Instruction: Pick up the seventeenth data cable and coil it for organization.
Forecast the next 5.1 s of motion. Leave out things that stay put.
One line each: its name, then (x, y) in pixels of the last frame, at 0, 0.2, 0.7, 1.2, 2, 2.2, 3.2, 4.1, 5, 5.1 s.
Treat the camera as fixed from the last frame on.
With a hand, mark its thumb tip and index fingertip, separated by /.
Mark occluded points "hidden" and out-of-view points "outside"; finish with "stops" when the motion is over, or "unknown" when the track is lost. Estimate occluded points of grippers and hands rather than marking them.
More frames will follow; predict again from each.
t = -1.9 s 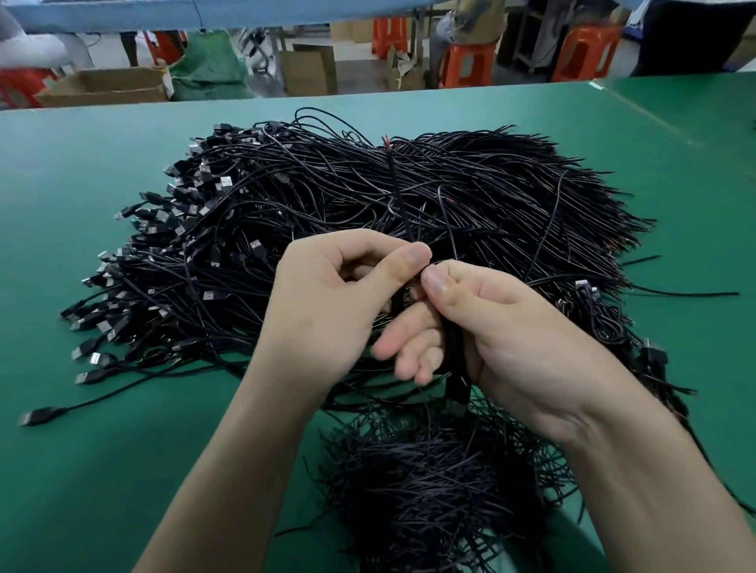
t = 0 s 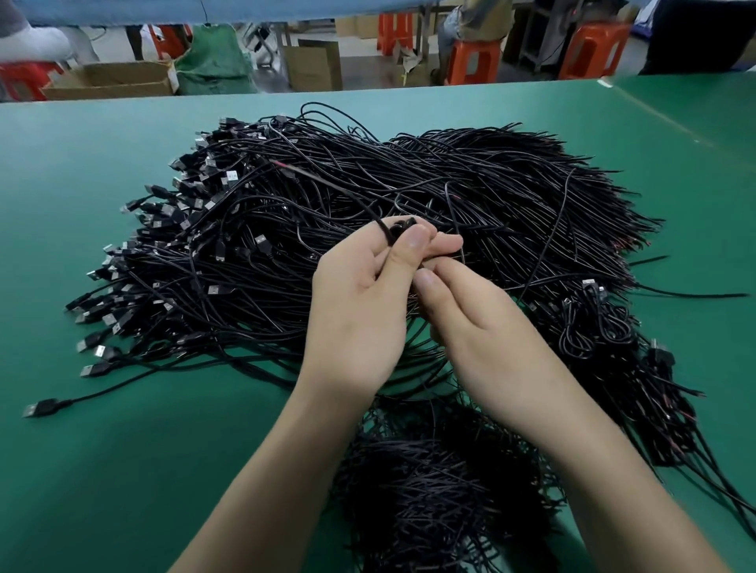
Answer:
black USB data cable: (412, 266) (423, 264) (453, 243) (454, 239) (444, 246) (434, 251) (444, 266) (424, 276) (451, 269) (457, 279)
black twist tie: hidden hidden hidden (413, 393) (443, 291) (436, 281) (454, 271) (438, 250) (464, 265) (464, 265)
left hand: (416, 233)/(440, 240) (422, 236)/(445, 239) (432, 432)/(429, 427) (427, 369)/(423, 374) (434, 280)/(456, 255) (426, 282)/(432, 269) (452, 284)/(458, 277) (420, 264)/(442, 270) (420, 255)/(454, 256) (443, 263)/(451, 258)
right hand: (414, 266)/(413, 291) (430, 260)/(426, 289) (461, 252)/(464, 301) (463, 248)/(468, 299) (451, 255)/(458, 305) (444, 262)/(459, 308) (448, 270)/(454, 325) (429, 267)/(425, 268) (463, 245)/(485, 261) (457, 247)/(477, 263)

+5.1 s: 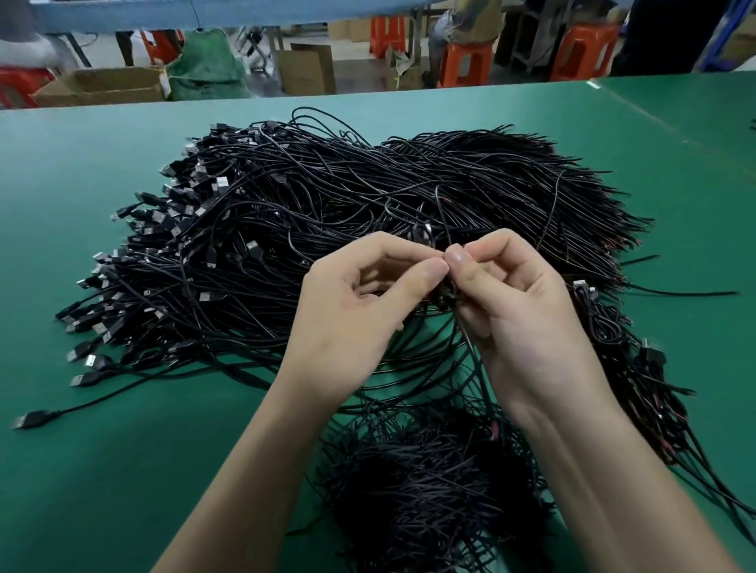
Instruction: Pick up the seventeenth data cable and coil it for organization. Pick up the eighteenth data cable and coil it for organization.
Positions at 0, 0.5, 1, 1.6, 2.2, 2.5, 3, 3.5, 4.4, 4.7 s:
black USB data cable: (446, 284) (451, 282) (445, 269) (457, 287) (453, 266) (458, 307) (437, 278) (432, 284) (559, 310) (555, 319)
left hand: (432, 268)/(440, 263) (427, 286)/(448, 255) (447, 289)/(422, 210) (443, 272)/(458, 272) (438, 297)/(442, 260) (419, 277)/(441, 274) (435, 287)/(417, 238) (420, 289)/(446, 262) (299, 299)/(298, 243) (288, 299)/(296, 258)
right hand: (446, 251)/(466, 267) (451, 263)/(473, 269) (457, 250)/(476, 267) (457, 252)/(480, 266) (460, 264)/(478, 272) (456, 262)/(474, 273) (446, 259)/(457, 271) (449, 276)/(454, 279) (551, 301)/(567, 298) (548, 309)/(570, 298)

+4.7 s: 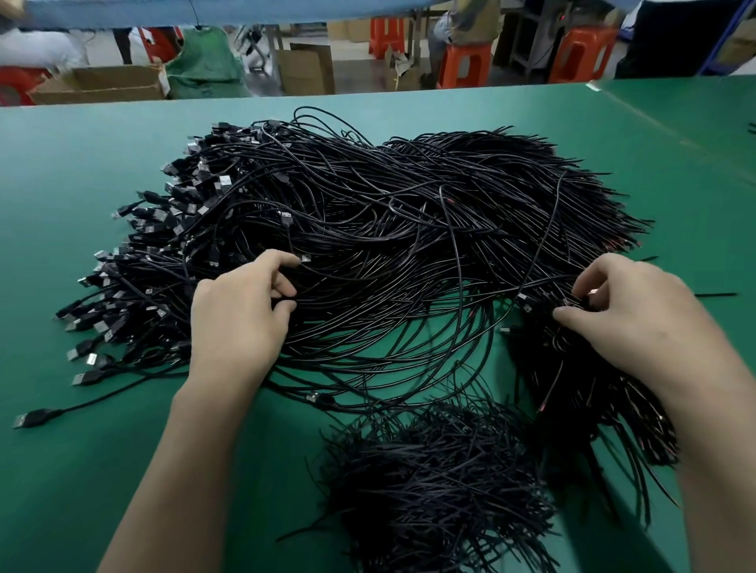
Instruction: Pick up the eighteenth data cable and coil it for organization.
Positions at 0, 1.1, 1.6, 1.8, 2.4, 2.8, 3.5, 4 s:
black USB data cable: (295, 269) (420, 265) (452, 276) (466, 281) (516, 298) (465, 289) (508, 251) (438, 292)
left hand: (291, 298)/(299, 257) (381, 252)/(403, 245) unknown
right hand: (551, 309)/(573, 298) (433, 274)/(417, 298) unknown

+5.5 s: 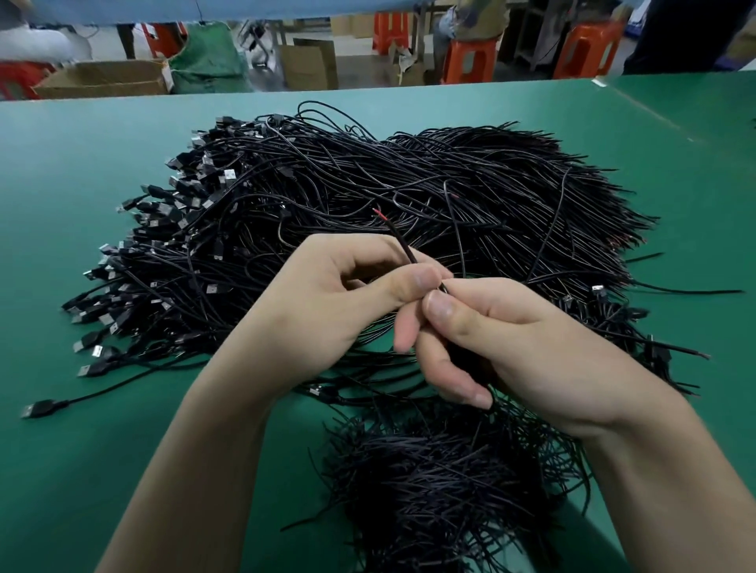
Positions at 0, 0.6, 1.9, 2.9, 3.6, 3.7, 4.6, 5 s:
black USB data cable: (446, 301) (422, 282) (414, 276) (455, 234) (443, 236) (449, 235) (444, 244) (443, 249)
black twist tie: hidden hidden hidden (428, 428) (437, 277) (428, 273) (465, 242) (453, 247)
left hand: (431, 270)/(440, 286) (408, 231)/(396, 262) (410, 221)/(427, 222) (429, 425)/(435, 416) (426, 263)/(445, 261) (410, 257)/(448, 248) (441, 254)/(449, 281) (437, 248)/(457, 273)
right hand: (424, 295)/(399, 347) (430, 264)/(410, 298) (416, 269)/(395, 298) (464, 238)/(464, 295) (449, 246)/(459, 294) (455, 241)/(458, 293) (459, 250)/(436, 305) (445, 258)/(444, 301)

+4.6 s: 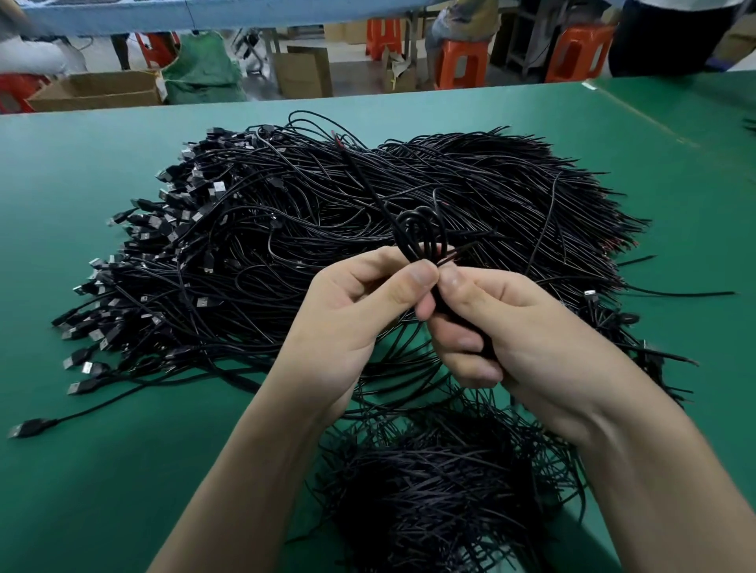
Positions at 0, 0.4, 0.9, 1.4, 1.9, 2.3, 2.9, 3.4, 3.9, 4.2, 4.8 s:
black USB data cable: (429, 258) (428, 262) (414, 285) (441, 258) (432, 264) (448, 277) (445, 272) (429, 266) (435, 288) (430, 280) (428, 273)
black twist tie: (450, 255) (437, 260) (432, 272) (437, 272) (442, 271) (442, 274) (442, 279) (436, 278) (436, 280) (436, 281) hidden
left hand: (426, 268)/(436, 294) (422, 261)/(443, 286) (424, 273)/(430, 316) (433, 276)/(451, 274) (432, 281)/(414, 213) (419, 282)/(456, 275) (427, 284)/(454, 248) (425, 287)/(415, 215) (420, 276)/(449, 283) (439, 298)/(435, 233) (417, 284)/(436, 253)
right hand: (443, 263)/(421, 319) (430, 271)/(430, 315) (430, 277)/(433, 257) (456, 252)/(457, 265) (449, 257)/(452, 271) (453, 259)/(456, 270) (446, 274)/(461, 278) (439, 262)/(447, 274) (436, 275)/(442, 282) (442, 265)/(448, 274) (438, 280)/(425, 281)

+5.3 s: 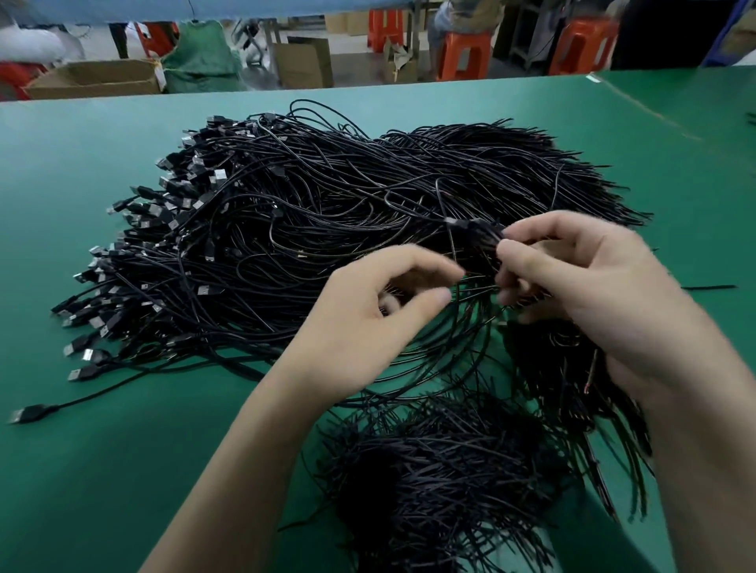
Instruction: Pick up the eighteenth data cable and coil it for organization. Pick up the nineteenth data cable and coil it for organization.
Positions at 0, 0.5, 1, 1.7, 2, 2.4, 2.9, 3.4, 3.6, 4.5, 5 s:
black USB data cable: (490, 246) (557, 316) hidden hidden hidden hidden hidden hidden hidden hidden hidden
black USB data cable: hidden (448, 282) (409, 244) (455, 238) (486, 268) (525, 278) (468, 275) (430, 322) (459, 252) (433, 267) (478, 233)
left hand: (437, 296)/(459, 282) (417, 371)/(403, 374) (423, 247)/(420, 248) (425, 264)/(452, 271) (455, 286)/(482, 296) (457, 279)/(471, 301) (450, 286)/(427, 318) (385, 272)/(378, 314) (409, 251)/(419, 288) (399, 335)/(403, 363) (447, 291)/(439, 328)
right hand: (498, 247)/(502, 243) (549, 306)/(582, 311) (418, 250)/(362, 292) (535, 186)/(527, 236) (597, 152)/(543, 144) unknown

